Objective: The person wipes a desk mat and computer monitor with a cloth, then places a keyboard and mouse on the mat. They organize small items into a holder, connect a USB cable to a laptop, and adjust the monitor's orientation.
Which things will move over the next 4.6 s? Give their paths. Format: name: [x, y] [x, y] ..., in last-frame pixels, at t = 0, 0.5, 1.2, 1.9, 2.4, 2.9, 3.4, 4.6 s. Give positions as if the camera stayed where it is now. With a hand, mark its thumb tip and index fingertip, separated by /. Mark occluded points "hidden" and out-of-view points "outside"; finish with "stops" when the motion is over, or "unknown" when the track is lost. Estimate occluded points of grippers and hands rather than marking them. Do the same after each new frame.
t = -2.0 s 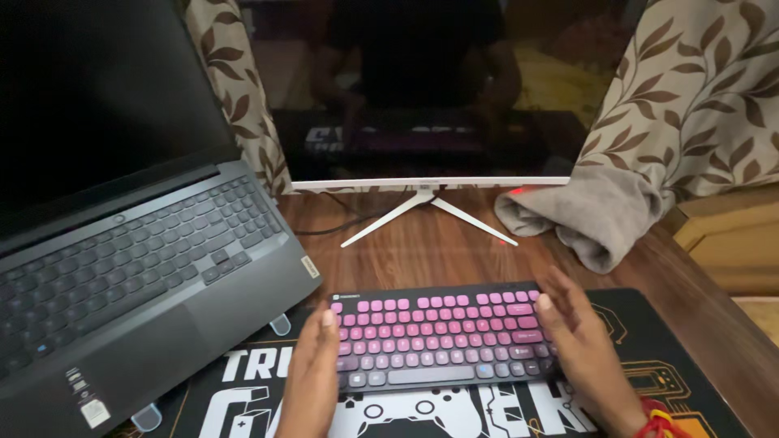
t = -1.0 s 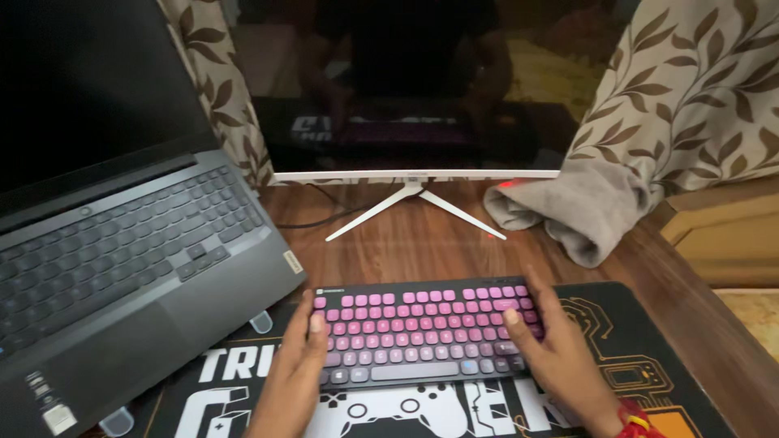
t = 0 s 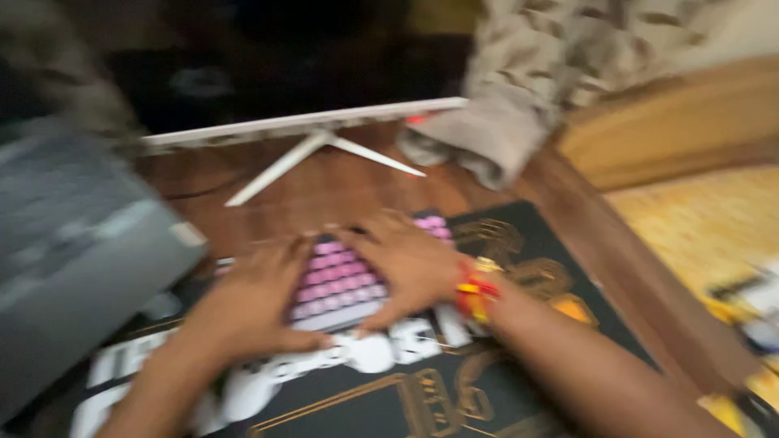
black computer mouse: hidden outside outside outside outside [639, 243] [514, 285] [545, 325]
left hand: [321, 347]/[304, 237] [403, 325]/[406, 218] outside outside outside [654, 238]/[687, 183] [495, 278]/[518, 241] [532, 333]/[532, 276]
right hand: [367, 337]/[337, 228] [424, 305]/[439, 208] outside outside outside [679, 259]/[717, 206] [507, 300]/[545, 250] [535, 347]/[573, 282]

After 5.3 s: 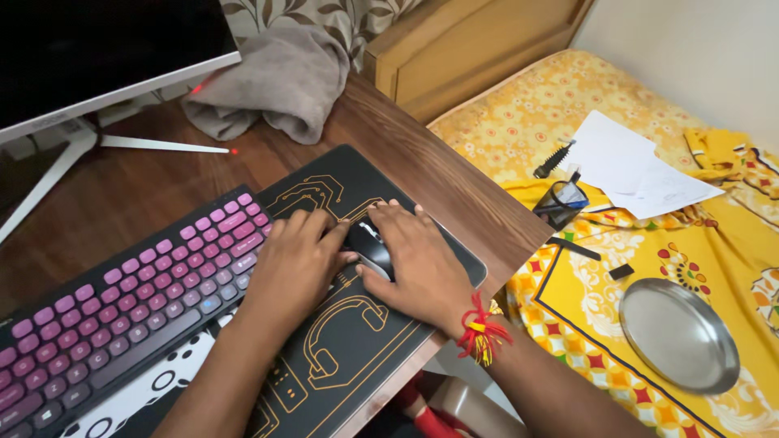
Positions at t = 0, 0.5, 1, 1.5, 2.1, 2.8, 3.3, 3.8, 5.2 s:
black mesh pen holder with pens: [560, 204] [560, 204] [560, 204] [560, 204] [553, 208] [575, 154] [490, 174] [467, 195] [477, 195]
left hand: [355, 262]/[345, 225] [351, 268]/[341, 223] [354, 267]/[351, 219] [323, 274]/[340, 251] [348, 275]/[355, 247] [524, 174]/[528, 113] [508, 184]/[482, 113] [466, 189]/[453, 128] [499, 148]/[485, 92]
right hand: [362, 270]/[372, 206] [361, 277]/[375, 210] [359, 272]/[378, 206] [439, 228]/[444, 186] [553, 206]/[561, 198] [585, 165]/[586, 152] [536, 187]/[524, 168] [513, 194]/[523, 149] [522, 169]/[516, 145]

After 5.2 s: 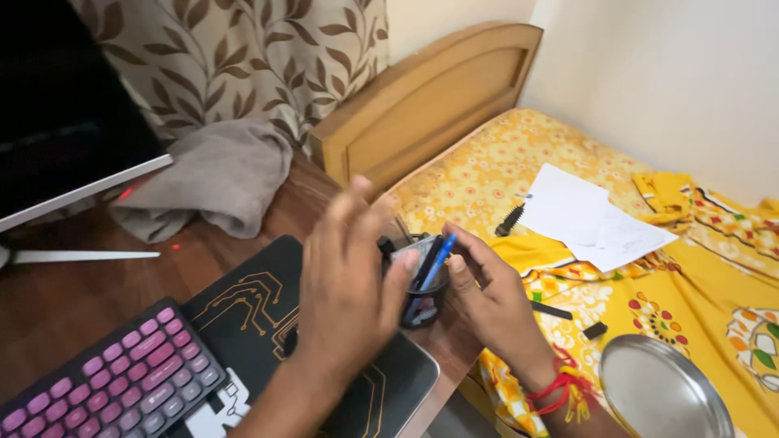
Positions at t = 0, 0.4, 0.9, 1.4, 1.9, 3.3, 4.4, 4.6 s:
black mesh pen holder with pens: [420, 282] [401, 285] [401, 285] [401, 285] [401, 285] [401, 285] hidden hidden
small dark tower figurine: [510, 219] [510, 219] [510, 219] [521, 215] hidden hidden outside outside
black smartwatch: [545, 309] [545, 309] [545, 309] [545, 309] [545, 309] outside outside outside
left hand: [408, 257]/[381, 206] [552, 320]/[556, 280] [559, 265]/[548, 251] [563, 250]/[548, 235] [562, 263]/[551, 240] unknown
right hand: [453, 259]/[447, 231] [548, 235]/[516, 226] [530, 212]/[538, 215] [523, 209]/[527, 207] [559, 263]/[554, 262] outside outside outside

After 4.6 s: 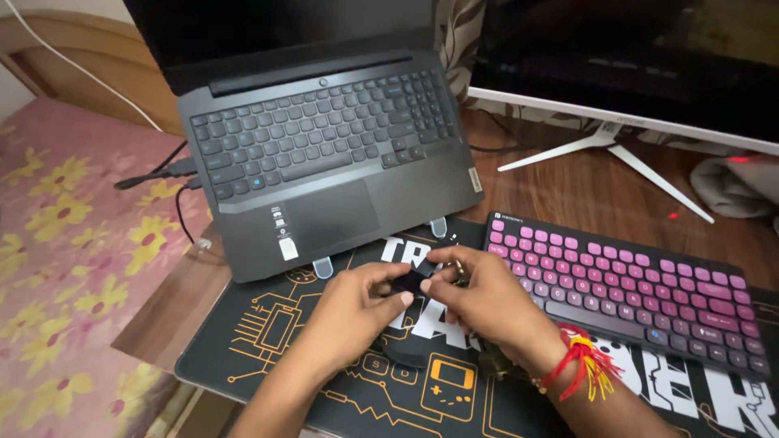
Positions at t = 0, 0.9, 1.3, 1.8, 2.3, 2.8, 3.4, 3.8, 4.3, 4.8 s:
small dark tower figurine: [491, 356] hidden hidden hidden [519, 297] [556, 282] [602, 263] [635, 250] [633, 199] [609, 206]
black smartwatch: [410, 282] [408, 320] [399, 314] [401, 302] [412, 299] [420, 293] stops
left hand: [409, 299]/[405, 269] [408, 351]/[395, 300] [400, 352]/[391, 306] [409, 323]/[385, 281] [427, 318]/[396, 291] [383, 302]/[376, 283] [430, 294]/[433, 267] [488, 298]/[494, 279] [491, 300]/[497, 287] [488, 304]/[492, 293]
right hand: [426, 287]/[426, 263] [425, 298]/[432, 265] [435, 324]/[409, 273] [429, 308]/[417, 273] [478, 287]/[479, 287] [489, 306]/[485, 316] [511, 340]/[498, 304] [635, 275]/[655, 221] [644, 202]/[656, 162] [612, 210]/[622, 172]

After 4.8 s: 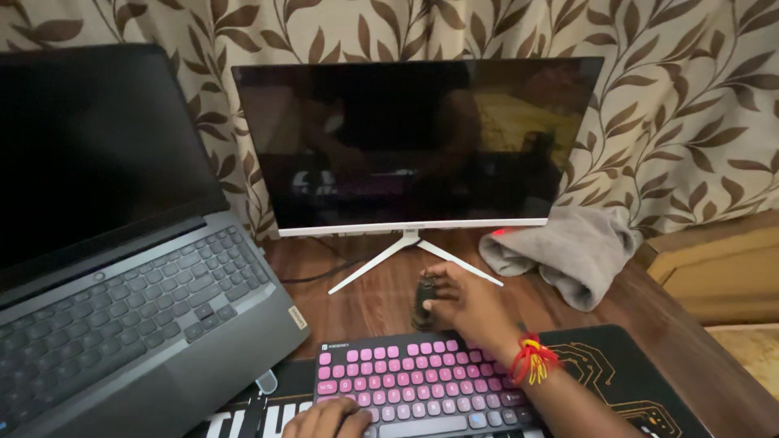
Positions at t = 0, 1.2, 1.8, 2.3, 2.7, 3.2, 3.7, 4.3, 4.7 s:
monitor with white stand: [414, 146] [415, 148] [411, 151] [415, 155] [414, 157] [411, 147] [420, 157] [406, 160] [407, 159]
left hand: [360, 433]/[362, 419] [324, 221]/[341, 230] [334, 235]/[332, 231] [334, 237]/[327, 230] [332, 238]/[326, 232] [325, 238]/[307, 241] [424, 145]/[432, 78] [376, 143]/[370, 73] [340, 131]/[334, 66]
right hand: [426, 308]/[423, 274] [534, 185]/[548, 185] [533, 200]/[547, 185] [537, 209]/[549, 192] [536, 212]/[550, 196] [539, 200]/[560, 178] [461, 140]/[475, 74] [443, 141]/[456, 66] [469, 132]/[477, 64]

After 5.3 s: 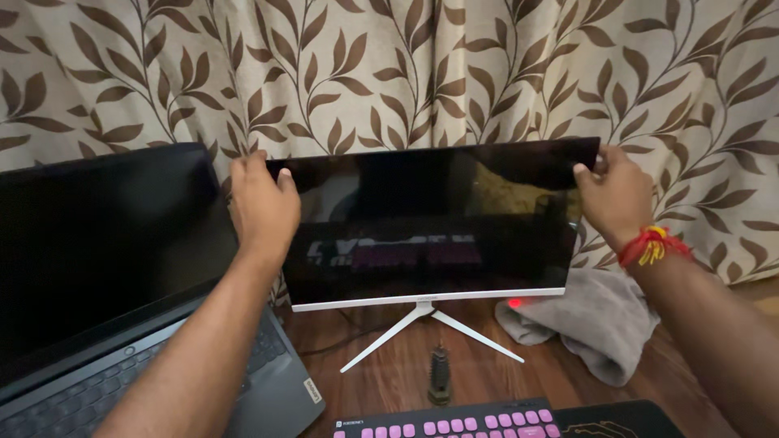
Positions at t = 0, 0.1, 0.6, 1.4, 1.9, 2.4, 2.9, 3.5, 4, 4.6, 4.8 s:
pink and purple keyboard: [448, 427] [448, 427] [448, 427] [448, 427] [448, 427] [448, 427] outside outside outside outside outside
monitor with white stand: [426, 225] [427, 228] [417, 225] [419, 228] [421, 228] [420, 227] [407, 227] stops
left hand: [286, 170]/[264, 154] [284, 173]/[260, 154] [292, 262]/[264, 243] [348, 377]/[349, 369] [349, 367]/[351, 370] [351, 369]/[352, 368] outside/[379, 422] outside/[374, 424] outside/[374, 429] outside outside/[380, 437]
right hand: [576, 167]/[592, 149] [575, 179]/[586, 164] [563, 256]/[567, 242] [505, 362]/[510, 356] [512, 360]/[507, 357] [505, 361]/[505, 359] outside/[486, 403] outside/[488, 412] outside/[486, 412] outside/[484, 420] outside/[482, 419]

